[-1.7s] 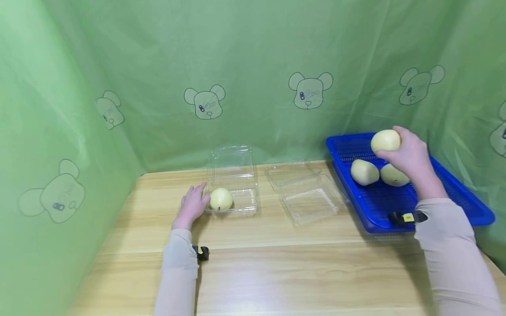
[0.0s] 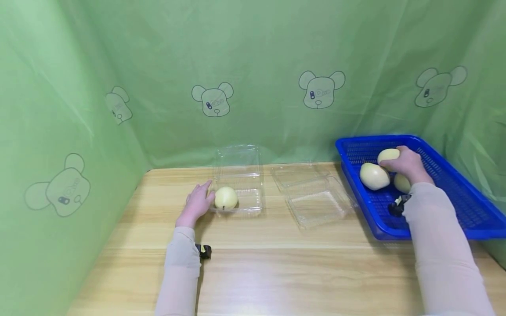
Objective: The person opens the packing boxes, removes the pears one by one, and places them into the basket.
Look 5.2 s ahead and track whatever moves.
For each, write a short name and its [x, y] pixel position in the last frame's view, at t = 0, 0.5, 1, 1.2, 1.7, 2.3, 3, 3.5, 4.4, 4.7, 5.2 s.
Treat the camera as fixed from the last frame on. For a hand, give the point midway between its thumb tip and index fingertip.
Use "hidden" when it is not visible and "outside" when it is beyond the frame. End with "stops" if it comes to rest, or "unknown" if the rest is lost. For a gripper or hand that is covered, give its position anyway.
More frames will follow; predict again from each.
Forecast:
pale yellow pear: [390, 160] [387, 163] [383, 167] stops
right hand: [401, 155] [397, 158] [394, 163] [394, 163] [394, 162] [398, 151] [409, 130] [412, 122] [354, 131] [321, 140] [274, 155]

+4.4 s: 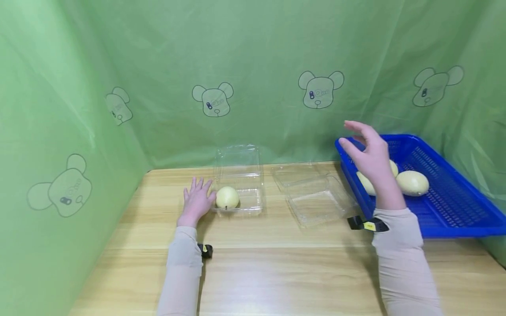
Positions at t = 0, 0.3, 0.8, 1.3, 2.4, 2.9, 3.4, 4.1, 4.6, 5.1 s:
pale yellow pear: [227, 198] [227, 198] [227, 198] [227, 198] [227, 198] [230, 196] [233, 195] [234, 194] [236, 187] [242, 179]
right hand: [353, 131] [321, 140] [274, 154] [248, 172] [237, 193] [243, 194] [245, 194] [245, 193] [248, 186] [255, 178]

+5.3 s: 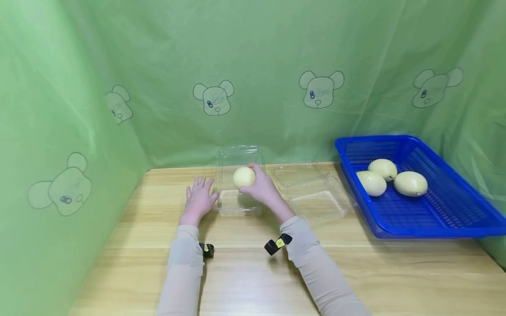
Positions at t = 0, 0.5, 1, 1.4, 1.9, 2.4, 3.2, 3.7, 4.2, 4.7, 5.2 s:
pale yellow pear: [244, 178] [259, 170] [281, 158] [301, 150] [331, 143] [356, 140] [371, 144] [366, 154] [360, 159] [358, 163] [358, 164]
right hand: [257, 177] [271, 169] [293, 157] [315, 150] [344, 142] [367, 136] [380, 140] [376, 149] [369, 156] [365, 160] [367, 162]

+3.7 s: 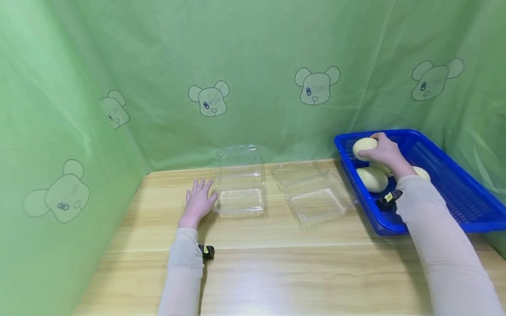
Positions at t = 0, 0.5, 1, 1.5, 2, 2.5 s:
pale yellow pear: [365, 149] [360, 155] [358, 159] stops
right hand: [376, 145] [369, 151] [365, 156] [367, 157] [371, 155] unknown

